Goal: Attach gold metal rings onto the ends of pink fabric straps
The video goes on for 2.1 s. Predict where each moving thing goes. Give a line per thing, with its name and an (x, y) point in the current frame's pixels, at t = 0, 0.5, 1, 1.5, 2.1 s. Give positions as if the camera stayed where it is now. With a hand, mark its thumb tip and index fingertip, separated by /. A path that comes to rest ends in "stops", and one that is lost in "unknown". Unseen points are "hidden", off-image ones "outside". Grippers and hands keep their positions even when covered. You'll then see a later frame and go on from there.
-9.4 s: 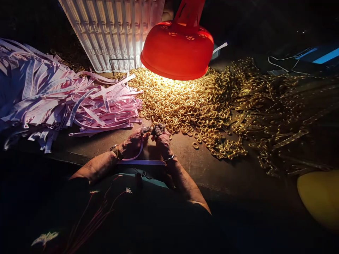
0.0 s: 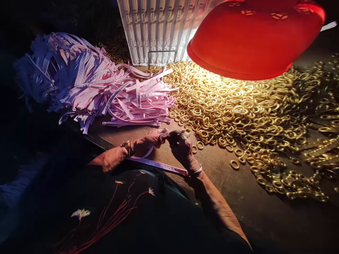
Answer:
pink fabric strap: (150, 150) (150, 155) (155, 158) (153, 157) (142, 167)
gold metal ring clasp: hidden (181, 137) (182, 137) (183, 136) (176, 174)
left hand: (173, 136)/(166, 136) (174, 135)/(170, 135) (178, 142)/(175, 139) (182, 138)/(176, 138) (180, 178)/(169, 176)

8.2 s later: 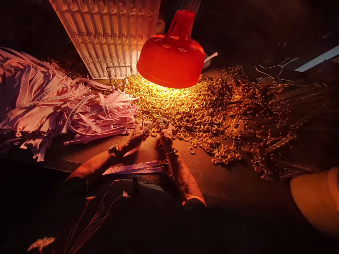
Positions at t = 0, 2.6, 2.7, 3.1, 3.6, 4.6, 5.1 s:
pink fabric strap: (132, 147) (131, 163) (132, 162) (122, 161) (116, 177) (121, 177) (108, 171)
gold metal ring clasp: (160, 127) (152, 141) (151, 140) (149, 146) (148, 169) stops
left hand: (150, 131)/(148, 132) (154, 142)/(146, 144) (153, 143)/(147, 143) (150, 146)/(146, 147) (147, 174)/(141, 175) (146, 166)/(139, 168) (149, 170)/(142, 171)
right hand: (155, 124)/(153, 125) (152, 134)/(150, 138) (152, 133)/(150, 138) (146, 151)/(147, 151) (140, 175)/(146, 173) (141, 174)/(140, 168) (141, 173)/(147, 173)

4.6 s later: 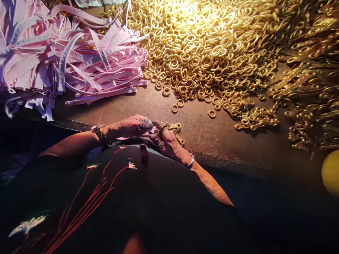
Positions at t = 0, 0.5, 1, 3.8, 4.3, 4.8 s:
pink fabric strap: (130, 138) (115, 132) (116, 133) (139, 127) stops
gold metal ring clasp: (158, 129) (158, 131) (156, 130) (174, 125) stops
left hand: (156, 128)/(149, 130) (160, 132)/(151, 133) (160, 136)/(149, 135) (159, 106)/(151, 106) (153, 100)/(149, 98) (151, 91)/(148, 95)
right hand: (151, 136)/(150, 130) (150, 135)/(157, 135) (149, 139)/(154, 139) (157, 94)/(155, 89) (172, 11)/(173, 14) (176, 8)/outside

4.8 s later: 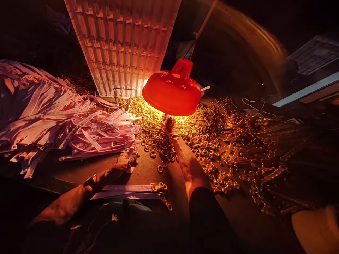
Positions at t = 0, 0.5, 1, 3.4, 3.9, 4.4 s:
pink fabric strap: (132, 154) (138, 154) (138, 153) (133, 160) (131, 155) (118, 183)
gold metal ring clasp: hidden (156, 155) (150, 157) (154, 163) (154, 164) hidden
left hand: (140, 155)/(137, 156) (150, 158)/(146, 162) (144, 163)/(143, 165) (158, 165)/(150, 165) (155, 166)/(149, 167) (148, 208)/(139, 206)
right hand: (157, 113)/(159, 109) (154, 153)/(156, 147) (147, 158)/(149, 148) (153, 163)/(156, 167) (152, 168)/(155, 171) unknown

